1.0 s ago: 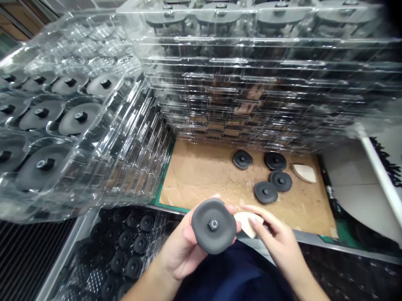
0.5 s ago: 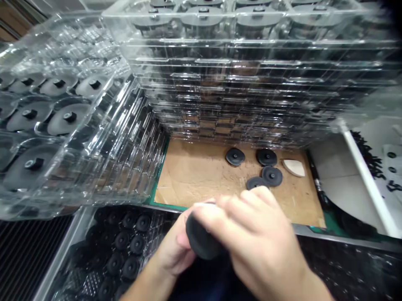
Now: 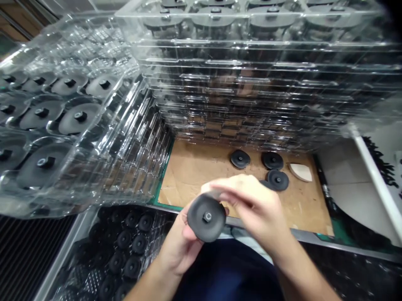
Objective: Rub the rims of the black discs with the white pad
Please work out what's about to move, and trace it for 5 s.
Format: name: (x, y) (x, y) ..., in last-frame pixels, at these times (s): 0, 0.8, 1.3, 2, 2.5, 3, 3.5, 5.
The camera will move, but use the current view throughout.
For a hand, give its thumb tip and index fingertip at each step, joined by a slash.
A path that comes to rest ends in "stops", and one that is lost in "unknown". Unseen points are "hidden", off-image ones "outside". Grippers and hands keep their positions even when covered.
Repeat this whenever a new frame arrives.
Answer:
black disc with center stud: (207, 217) (194, 206) (214, 221) (208, 221) (209, 222) (210, 223) (203, 206) (197, 221)
white triangular pad: (211, 191) (197, 230) (214, 198) (210, 201) (207, 203) (196, 204) (230, 196) (214, 195)
left hand: (190, 229)/(209, 193) (196, 221)/(198, 188) (201, 231)/(214, 193) (208, 228)/(213, 197) unknown
right hand: (223, 199)/(207, 198) (195, 222)/(182, 216) (236, 220)/(218, 209) (223, 204)/(215, 207) (215, 210)/(196, 214) (216, 202)/(196, 207) (229, 196)/(221, 185) (217, 197)/(210, 190)

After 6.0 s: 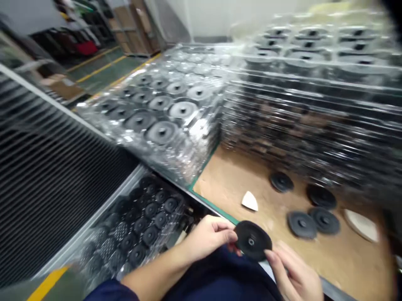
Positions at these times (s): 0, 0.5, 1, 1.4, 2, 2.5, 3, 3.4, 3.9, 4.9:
black disc with center stud: hidden hidden hidden hidden outside outside (278, 209) (248, 209) (221, 181) (250, 192)
white triangular pad: (250, 201) (250, 201) (250, 201) (250, 201) (250, 201) (250, 201) (250, 201) (250, 201) (248, 199) (267, 207)
left hand: (243, 237)/(242, 246) (115, 237)/(115, 232) (107, 245)/(107, 239) (193, 215)/(205, 216) (221, 184)/(227, 184) (260, 183)/(269, 187) (257, 191)/(273, 187) (239, 205)/(260, 205) (213, 187)/(220, 181) (238, 197)/(240, 187)

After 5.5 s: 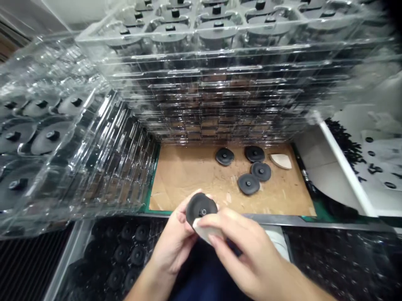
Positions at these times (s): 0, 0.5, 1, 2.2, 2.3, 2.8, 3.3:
black disc with center stud: (201, 210) (217, 218) (215, 247) (186, 234) (183, 214) (184, 210) (194, 208)
white triangular pad: (206, 231) (231, 205) (208, 200) (159, 205) (187, 199) (223, 236) (191, 214)
left hand: (206, 218)/(206, 193) (219, 227)/(216, 194) (214, 242)/(226, 221) (171, 230)/(192, 191) (170, 230)/(189, 189) (180, 228)/(178, 189) (192, 234)/(189, 191)
right hand: (207, 223)/(191, 216) (238, 218)/(221, 212) (220, 204)/(203, 202) (188, 212)/(175, 213) (195, 202)/(182, 199) (226, 226)/(216, 227) (212, 226)/(193, 220)

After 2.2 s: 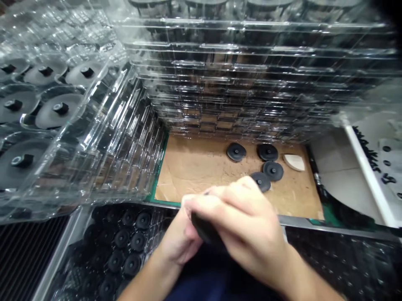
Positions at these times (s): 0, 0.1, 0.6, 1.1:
black disc with center stud: (207, 231) (204, 210) (206, 206) (217, 205)
white triangular pad: (190, 200) (217, 196) (249, 238) (221, 212)
left hand: (195, 226)/(209, 186) (195, 227)/(206, 184) (205, 225)/(198, 183) (218, 233)/(210, 187)
right hand: (218, 209)/(199, 208) (222, 199)/(205, 194) (248, 226)/(237, 226) (243, 227)/(223, 218)

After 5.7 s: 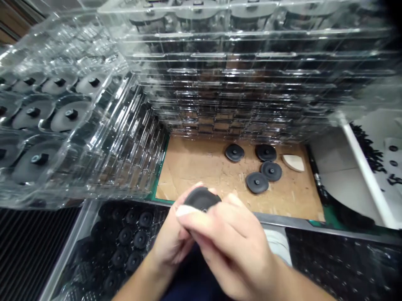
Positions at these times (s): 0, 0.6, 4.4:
black disc with center stud: (201, 202) (212, 207) (198, 217)
white triangular pad: (187, 211) (260, 202) (179, 199)
left hand: (200, 221)/(206, 185) (215, 227)/(208, 184) (201, 218)/(206, 190)
right hand: (205, 224)/(184, 212) (253, 206)/(246, 190) (208, 197)/(191, 197)

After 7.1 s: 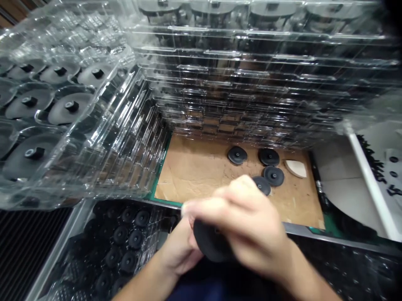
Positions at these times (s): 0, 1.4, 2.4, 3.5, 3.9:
black disc with center stud: (214, 238) (201, 207) (202, 198) (206, 193) (217, 202)
white triangular pad: (188, 209) (246, 228) (244, 231) (234, 235) (216, 221)
left hand: (209, 223)/(217, 209) (195, 228)/(196, 183) (207, 214)/(194, 177) (192, 197)/(200, 174) (219, 217)/(218, 190)
right hand: (214, 215)/(191, 214) (247, 225)/(237, 218) (245, 223)/(235, 219) (235, 226)/(228, 224) (224, 219)/(208, 208)

